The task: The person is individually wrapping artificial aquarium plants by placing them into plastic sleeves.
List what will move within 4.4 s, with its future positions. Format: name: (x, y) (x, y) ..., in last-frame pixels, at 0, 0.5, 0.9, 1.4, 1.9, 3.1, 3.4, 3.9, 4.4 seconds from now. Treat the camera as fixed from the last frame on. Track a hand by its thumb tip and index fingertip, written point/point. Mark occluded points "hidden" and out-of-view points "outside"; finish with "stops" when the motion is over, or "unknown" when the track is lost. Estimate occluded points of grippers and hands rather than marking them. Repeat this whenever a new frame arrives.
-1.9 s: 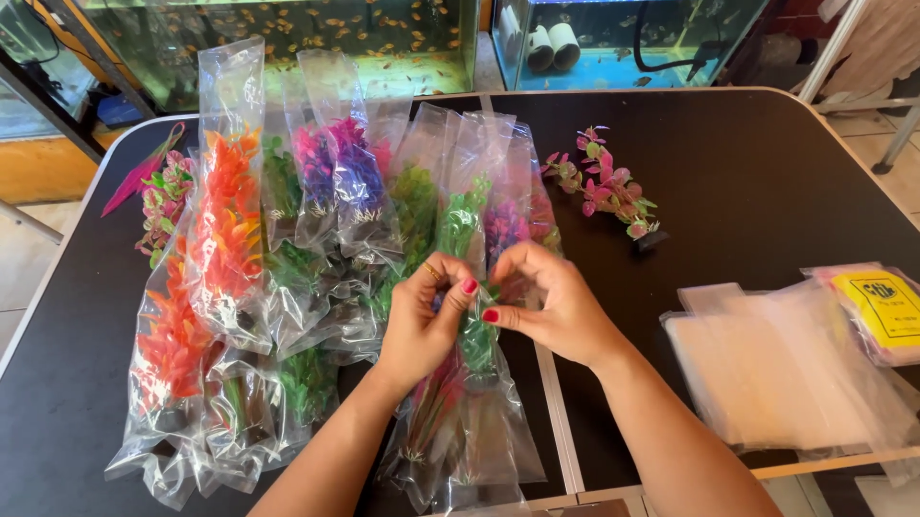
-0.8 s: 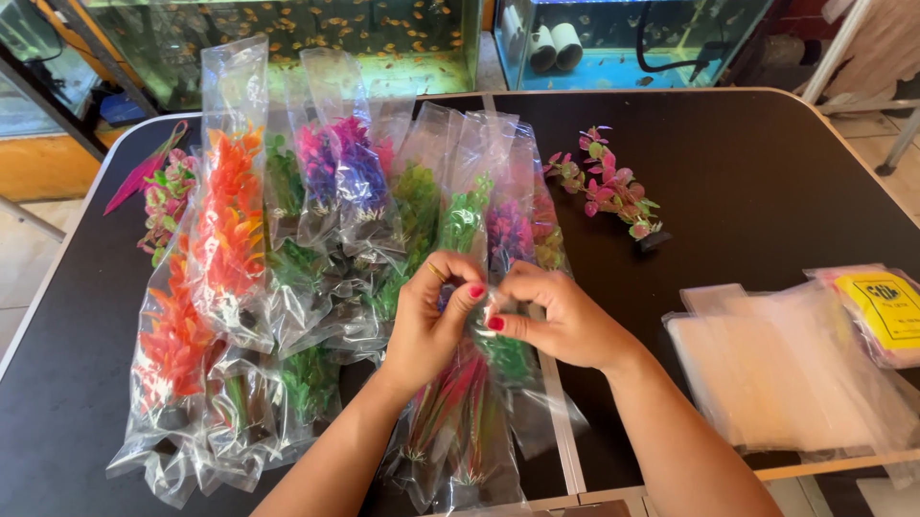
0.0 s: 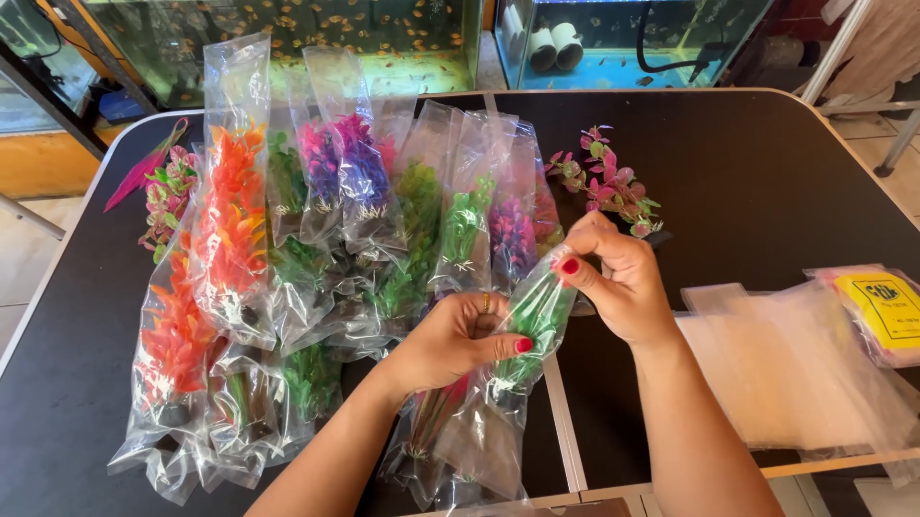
green artificial plant: (529, 333) (536, 332) (542, 342) (539, 349) (547, 344) (466, 318) (459, 318) (449, 326) (464, 334)
clear plastic sleeve: (515, 359) (526, 353) (534, 356) (535, 352) (548, 344) (456, 297) (453, 301) (432, 293) (456, 298)
left hand: (533, 344)/(520, 339) (549, 379)/(551, 353) (552, 396)/(550, 371) (552, 414)/(545, 380) (556, 406)/(560, 365) (475, 262)/(469, 260) (445, 242)/(450, 264) (404, 232)/(424, 246) (436, 238)/(441, 259)
right hand: (555, 260)/(560, 277) (547, 266)/(554, 265) (558, 255)/(558, 260) (567, 242)/(569, 252) (578, 240)/(579, 248) (471, 358)/(465, 336) (472, 383)/(452, 347) (502, 406)/(491, 393) (456, 367)/(457, 362)

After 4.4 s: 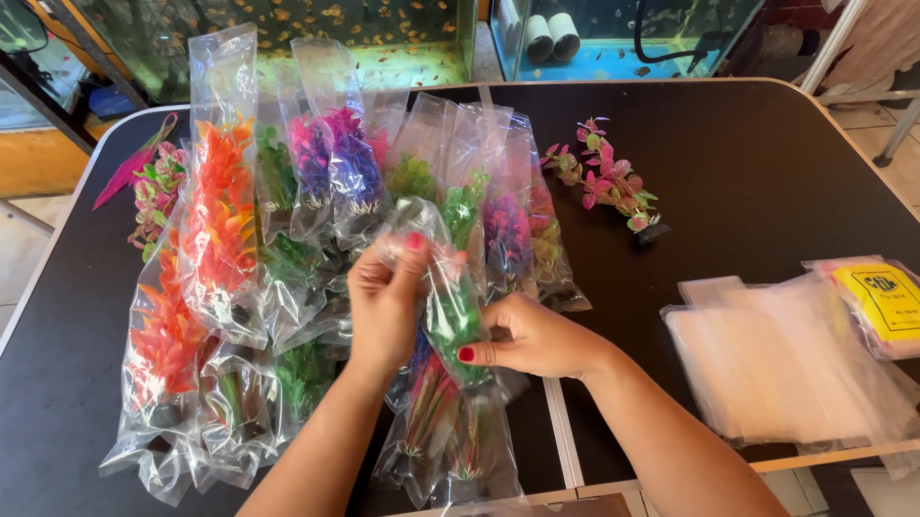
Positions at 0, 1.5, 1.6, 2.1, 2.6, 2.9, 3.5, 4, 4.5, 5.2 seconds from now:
green artificial plant: (457, 330) (481, 335) (492, 330) (508, 313) (527, 303) (523, 311) (513, 284) (503, 244) (536, 321) (421, 205)
clear plastic sleeve: (448, 294) (437, 296) (448, 300) (461, 287) (479, 280) (477, 287) (471, 253) (497, 186) (557, 290) (411, 171)
left hand: (427, 234)/(432, 255) (373, 216)/(376, 228) (367, 214)/(363, 234) (354, 242)/(364, 240) (397, 240)/(396, 256) (334, 247)/(399, 260) (337, 205)/(337, 207) (509, 307)/(484, 274) (502, 380)/(492, 356) (433, 251)/(400, 222)
right hand: (449, 364)/(450, 359) (486, 379)/(486, 361) (498, 372)/(494, 350) (511, 344)/(514, 339) (548, 342)/(548, 336) (538, 343)/(536, 332) (520, 324)/(520, 315) (485, 278)/(491, 257) (632, 188)/(606, 186) (533, 233)/(545, 193)

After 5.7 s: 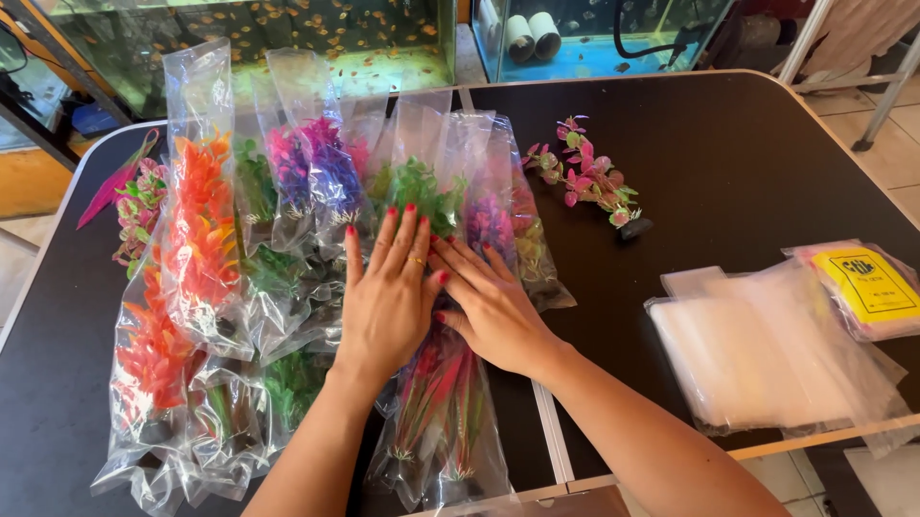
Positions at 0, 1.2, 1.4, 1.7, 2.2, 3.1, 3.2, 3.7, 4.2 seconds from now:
clear plastic sleeve: (822, 345) (830, 344) (831, 345) (822, 323) (789, 200) (473, 355) (460, 354) (463, 326) (514, 297)
left hand: (443, 269)/(427, 222) (469, 287)/(464, 248) (469, 292)/(466, 257) (475, 294)/(467, 256) (469, 283)/(467, 262) (480, 295)/(493, 291) (470, 272)/(478, 279) (459, 272)/(461, 308) (497, 371)/(499, 362)
right hand: (437, 314)/(430, 264) (808, 346)/(816, 334) (810, 346)/(807, 346) (829, 316)/(811, 315) (872, 135)/(879, 148) (513, 220)/(544, 150) (556, 208)/(563, 160) (487, 376)/(487, 206) (565, 206)/(568, 222)

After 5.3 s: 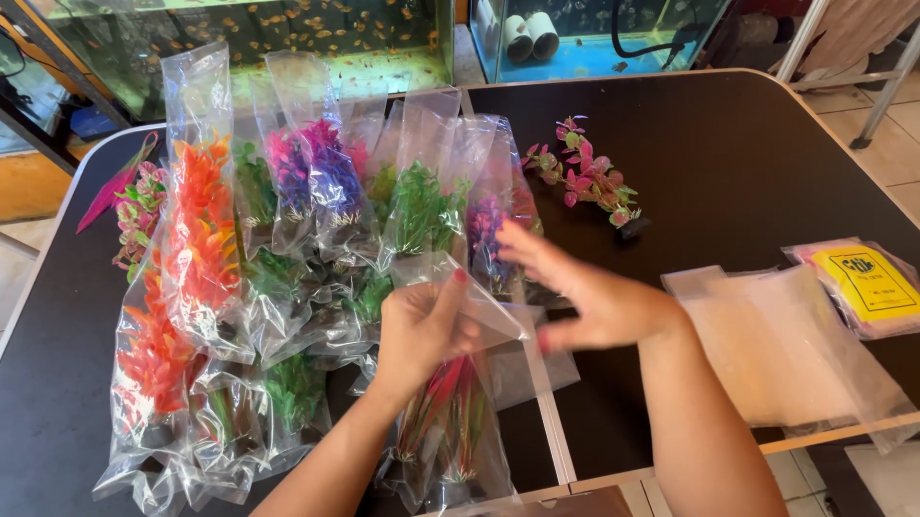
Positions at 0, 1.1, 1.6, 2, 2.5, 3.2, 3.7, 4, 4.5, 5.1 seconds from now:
clear plastic sleeve: (482, 323) (504, 302) (513, 295) (520, 268) (510, 282) (530, 240) (498, 309) (494, 317) (480, 359) (484, 366)
left hand: (462, 274)/(472, 319) (488, 295)/(483, 306) (510, 297)/(497, 290) (505, 313)/(497, 325) (493, 294)/(479, 328) (499, 311)/(484, 345) (487, 286)/(481, 271) (505, 314)/(493, 313) (488, 289)/(475, 294) (495, 293)/(478, 299)
right hand: (530, 350)/(503, 219) (499, 267)/(492, 276) (497, 275)/(509, 271) (538, 233)/(537, 231) (560, 213)/(518, 222) (538, 227)/(529, 221) (494, 298)/(491, 292) (515, 254)/(508, 256) (488, 289)/(480, 256) (493, 277)/(497, 268)

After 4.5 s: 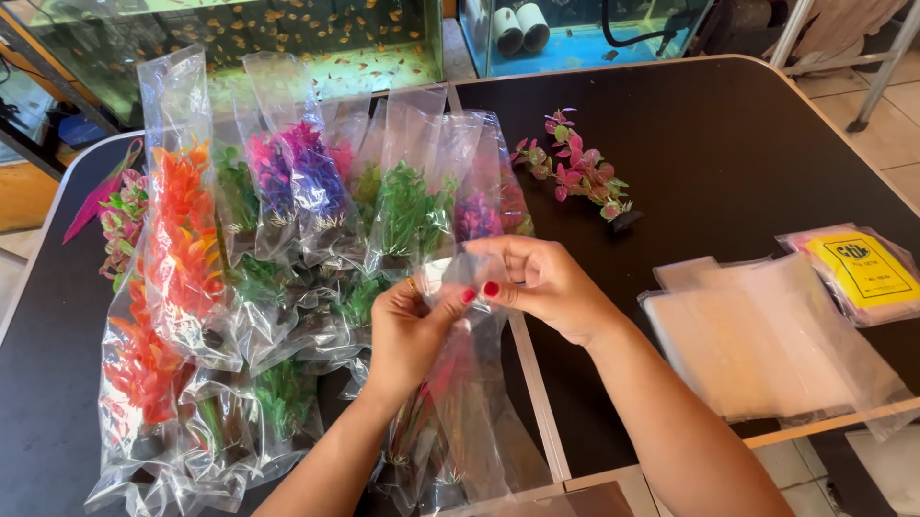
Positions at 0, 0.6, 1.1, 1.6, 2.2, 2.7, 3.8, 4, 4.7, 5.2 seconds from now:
clear plastic sleeve: (471, 359) (475, 366) (474, 375) (487, 370) (488, 378) (485, 379) (480, 385) (480, 385) (472, 392) (469, 387)
pink and green round-leaf plant: (579, 169) (579, 169) (579, 169) (573, 165) (666, 127) (628, 187) (578, 223) (549, 210) (522, 212) (504, 219)
left hand: (477, 289)/(465, 294) (485, 292)/(468, 299) (485, 295)/(475, 294) (490, 299)/(474, 298) (494, 301)/(472, 307) (496, 310)/(466, 305) (497, 317)/(478, 290) (497, 316)/(475, 287) (476, 290)/(483, 296) (478, 277)/(478, 268)
right hand: (477, 289)/(469, 255) (483, 276)/(488, 267) (486, 261)/(482, 258) (599, 210)/(613, 179) (609, 151)/(607, 159) (532, 240)/(538, 218) (506, 285)/(500, 261) (498, 280)/(493, 248) (491, 286)/(490, 239) (467, 277)/(479, 239)

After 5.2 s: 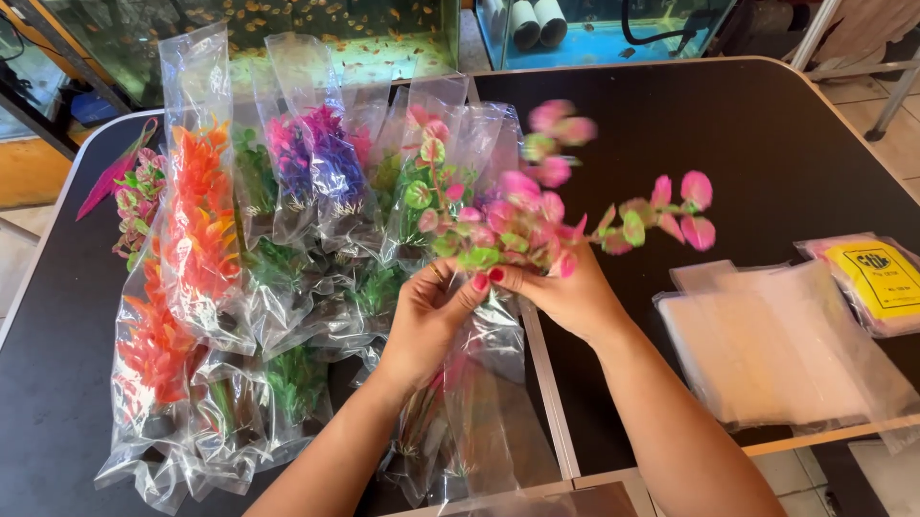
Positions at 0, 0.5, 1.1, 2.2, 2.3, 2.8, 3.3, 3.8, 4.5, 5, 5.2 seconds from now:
clear plastic sleeve: (482, 381) (500, 387) (495, 391) (573, 380) (573, 380) (561, 383) (538, 387) (525, 391) (468, 397) (525, 390) (535, 393)
pink and green round-leaf plant: (525, 213) (426, 192) (429, 193) (468, 206) (473, 211) (465, 212) (490, 212) (485, 217) (497, 231) (496, 210) (467, 210)
left hand: (495, 270)/(495, 262) (443, 253)/(447, 249) (435, 254)/(437, 254) (475, 284)/(477, 278) (485, 279)/(483, 275) (500, 303)/(485, 289) (478, 287)/(461, 292) (476, 282)/(462, 286) (442, 263)/(432, 277) (486, 280)/(451, 219) (471, 271)/(435, 206)
right hand: (482, 271)/(495, 232) (478, 282)/(471, 273) (474, 296)/(476, 277) (507, 266)/(507, 261) (514, 252)/(502, 241) (506, 257)/(501, 248) (516, 277)/(512, 261) (499, 274)/(504, 265) (483, 333)/(467, 290) (479, 284)/(480, 238) (480, 300)/(493, 225)

